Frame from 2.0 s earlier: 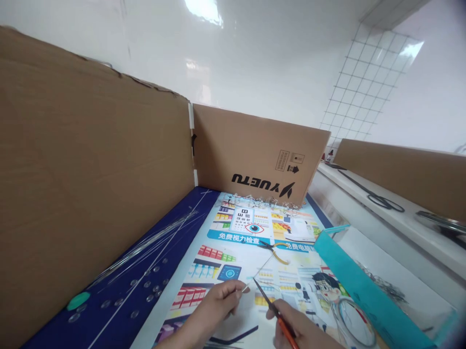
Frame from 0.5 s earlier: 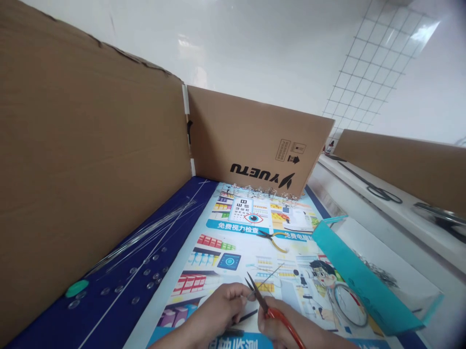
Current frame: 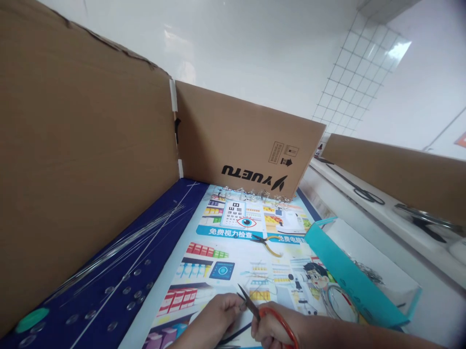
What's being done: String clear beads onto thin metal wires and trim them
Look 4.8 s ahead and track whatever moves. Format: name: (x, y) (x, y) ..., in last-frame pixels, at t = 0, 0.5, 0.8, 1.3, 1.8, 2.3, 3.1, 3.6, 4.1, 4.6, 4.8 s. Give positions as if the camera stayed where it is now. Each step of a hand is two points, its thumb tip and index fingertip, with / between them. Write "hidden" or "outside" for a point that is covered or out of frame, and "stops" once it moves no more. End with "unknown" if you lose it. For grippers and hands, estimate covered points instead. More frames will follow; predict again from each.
red-handled scissors: (262, 314) (261, 316) (284, 288) (281, 261) (289, 267) stops
thin metal wire: (252, 294) (251, 295) (238, 282) (234, 278) (246, 272) (244, 264) (237, 265) (237, 267) (231, 265) hidden hidden
left hand: (247, 307)/(245, 316) (247, 304)/(244, 315) (240, 284)/(237, 294) (238, 282)/(228, 295) (244, 280)/(242, 282) (243, 270)/(239, 277) (241, 268)/(238, 281) (242, 272)/(240, 285) (238, 268)/(243, 270) (245, 276)/(253, 270) (248, 279)/(254, 270)
right hand: (261, 343)/(259, 336) outside (289, 299)/(283, 286) (289, 279)/(284, 281) (263, 289)/(265, 296) (269, 278)/(267, 280) (249, 278)/(246, 282) (243, 290)/(242, 295) (242, 282)/(242, 286) (246, 286)/(237, 285) (244, 287)/(236, 284)

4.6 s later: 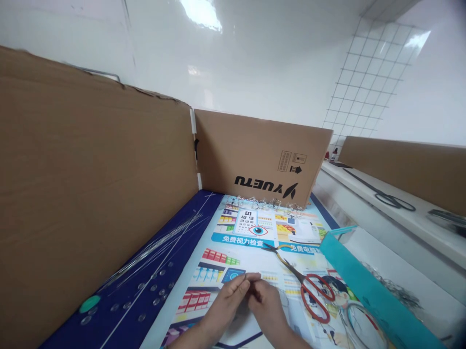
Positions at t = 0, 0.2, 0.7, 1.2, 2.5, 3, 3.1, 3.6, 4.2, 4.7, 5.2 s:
thin metal wire: hidden hidden hidden (251, 282) (251, 284) (250, 283) (250, 283) (256, 285) (255, 286) (255, 288) (256, 291)
left hand: (251, 281)/(260, 277) (253, 285)/(261, 277) (253, 288)/(262, 279) (254, 290)/(257, 289) (254, 289)/(247, 305) (254, 289)/(246, 305) (254, 289)/(246, 305) (246, 277)/(250, 286) (233, 344)/outside (224, 345)/outside outside
right hand: (254, 294)/(246, 292) (253, 294)/(245, 291) (251, 298)/(240, 290) (253, 298)/(244, 295) (258, 289)/(254, 294) (258, 288)/(254, 293) (258, 289)/(254, 293) (266, 279)/(265, 284) (267, 279)/(267, 283) (266, 280)/(266, 283) (266, 284)/(263, 286)

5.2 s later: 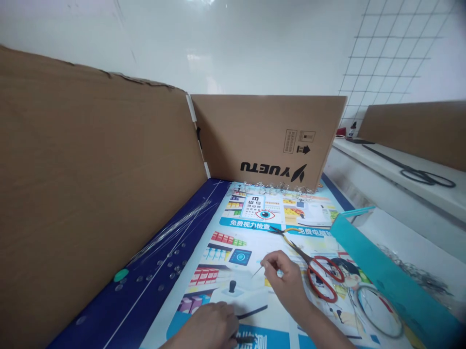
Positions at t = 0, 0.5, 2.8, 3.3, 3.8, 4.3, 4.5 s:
thin metal wire: (258, 270) (253, 274) (251, 267) (253, 265) (245, 250) (246, 256) (248, 256)
left hand: (232, 338)/(233, 340) (244, 282)/(251, 280) (250, 278)/(248, 286) (250, 273)/(247, 282) (244, 260)/(242, 267) (245, 265)/(245, 270) (246, 267)/(246, 272)
right hand: (268, 265)/(265, 267) (259, 274)/(257, 279) (325, 280)/(320, 274) (295, 270)/(295, 276) (280, 266)/(278, 264) (258, 272)/(255, 275) (255, 273)/(253, 277)

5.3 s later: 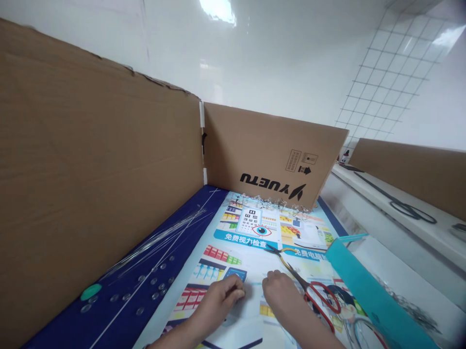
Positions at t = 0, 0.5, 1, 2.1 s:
right hand: (275, 290)/(267, 291) (270, 281)/(266, 281) (251, 289)/(247, 291) (250, 289)/(246, 295)

